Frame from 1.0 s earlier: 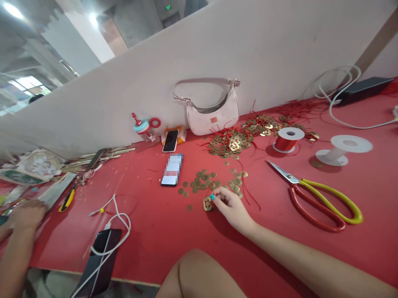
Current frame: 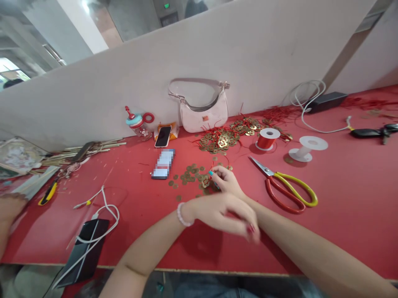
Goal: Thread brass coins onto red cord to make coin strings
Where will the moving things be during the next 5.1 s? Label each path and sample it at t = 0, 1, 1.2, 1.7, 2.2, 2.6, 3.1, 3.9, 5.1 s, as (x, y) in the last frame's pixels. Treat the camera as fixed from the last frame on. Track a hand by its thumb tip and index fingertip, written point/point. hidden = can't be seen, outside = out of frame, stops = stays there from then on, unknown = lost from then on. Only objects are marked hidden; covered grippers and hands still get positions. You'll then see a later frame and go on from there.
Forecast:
left hand: (240, 209)/(239, 210) (201, 171)/(202, 169) (200, 170)/(200, 169) (202, 172)/(204, 169) (200, 169)/(201, 167) (202, 171)/(204, 170) (207, 176)/(210, 173) (204, 172)/(205, 170) (203, 171)/(204, 169)
right hand: (210, 172)/(210, 174) (211, 176)/(209, 175) (213, 177)/(207, 176) (214, 177)/(207, 176) (213, 176)/(207, 177) (213, 179)/(207, 179) (218, 171)/(213, 171) (221, 170)/(217, 169) (221, 174)/(213, 161)

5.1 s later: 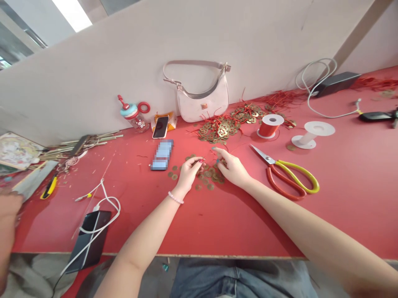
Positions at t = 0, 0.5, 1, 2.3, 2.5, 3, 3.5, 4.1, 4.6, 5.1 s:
brass coin cluster on red cord: (203, 167) (202, 167) (202, 167) (210, 171) (210, 171) (211, 171) (211, 171) (207, 168) stops
left hand: (202, 161)/(204, 159) (201, 160)/(204, 160) (201, 161)/(203, 159) (209, 168)/(211, 164) (208, 168)/(210, 165) (210, 169)/(211, 166) (209, 168)/(212, 166) (205, 162)/(206, 160) (203, 162)/(204, 159) (203, 161)/(202, 159)
right hand: (221, 164)/(212, 151) (220, 162)/(214, 153) (219, 162)/(215, 162) (215, 166)/(212, 168) (215, 164)/(212, 166) (215, 163)/(213, 164) (214, 167)/(210, 170) (210, 168)/(213, 174) (221, 156)/(220, 159) (213, 164)/(207, 169)

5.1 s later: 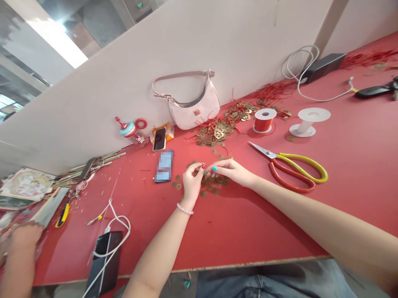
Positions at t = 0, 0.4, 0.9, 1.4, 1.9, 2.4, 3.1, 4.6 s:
brass coin cluster on red cord: (206, 172) (205, 174) (204, 173) (208, 175) (211, 175) (214, 174) (219, 177) (207, 174)
left hand: (203, 166)/(203, 165) (202, 165)/(202, 163) (202, 166)/(203, 164) (207, 170)/(208, 168) (209, 171)/(212, 170) (209, 172)/(212, 169) (217, 178)/(222, 178) (204, 170)/(206, 165)
right hand: (212, 169)/(208, 175) (211, 174)/(205, 177) (213, 175)/(205, 174) (212, 175)/(205, 160) (210, 172)/(210, 168) (214, 162)/(217, 163) (222, 151)/(225, 151) (214, 173)/(206, 165)

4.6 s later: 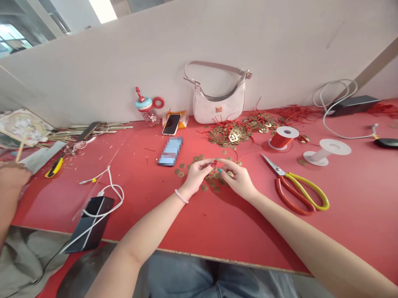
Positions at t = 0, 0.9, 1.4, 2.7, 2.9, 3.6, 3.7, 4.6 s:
brass coin cluster on red cord: (215, 170) (216, 168) (215, 166) (220, 172) (221, 173) (225, 176) (225, 176) (220, 174)
left hand: (214, 166)/(216, 161) (213, 163)/(215, 159) (212, 162)/(215, 159) (219, 169)/(221, 167) (218, 169)/(221, 168) (224, 175)/(226, 175) (224, 175)/(226, 176) (217, 172)/(218, 169)
right hand: (223, 171)/(216, 161) (226, 173)/(216, 164) (226, 175)/(215, 163) (221, 168)/(218, 165) (223, 168)/(220, 168) stops

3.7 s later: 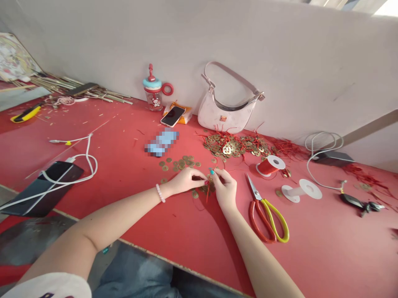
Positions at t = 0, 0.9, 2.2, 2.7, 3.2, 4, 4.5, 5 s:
brass coin cluster on red cord: (208, 183) (204, 180) (204, 180) (204, 180) (204, 180) (209, 183) (202, 175) (198, 174)
left hand: (207, 182)/(209, 183) (202, 176)/(204, 174) (202, 176)/(205, 173) (201, 175)/(205, 174) (201, 175)/(204, 173) (204, 186)/(208, 186) (200, 170)/(204, 168) (198, 166)/(201, 165)
right hand: (212, 173)/(209, 174) (208, 178)/(209, 172) (208, 176)/(207, 176) (207, 177)/(205, 176) (208, 176)/(205, 177) (214, 173)/(214, 172) (200, 183)/(196, 183) (201, 181)/(200, 186)

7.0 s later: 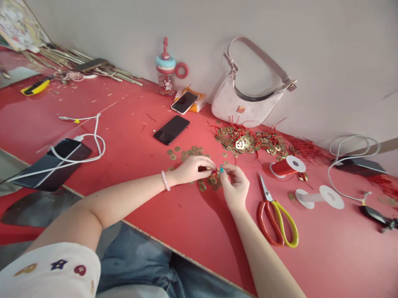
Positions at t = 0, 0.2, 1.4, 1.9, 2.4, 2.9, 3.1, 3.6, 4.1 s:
brass coin cluster on red cord: (216, 175) (218, 178) (212, 169) (212, 168) (214, 171) (214, 175) (215, 175) (215, 177) (218, 177)
left hand: (213, 172)/(217, 172) (213, 177)/(217, 178) (211, 163)/(215, 161) (212, 162)/(215, 161) (213, 167)/(217, 168) (214, 170)/(218, 169) (214, 170)/(218, 170) (214, 176)/(218, 176) (215, 176)/(217, 176)
right hand: (222, 170)/(221, 169) (233, 165)/(233, 165) (217, 171)/(219, 164) (219, 177)/(217, 174) (216, 167)/(213, 169) (219, 168)/(217, 173) (219, 167)/(218, 171) (221, 168)/(218, 169) (224, 166)/(221, 168)

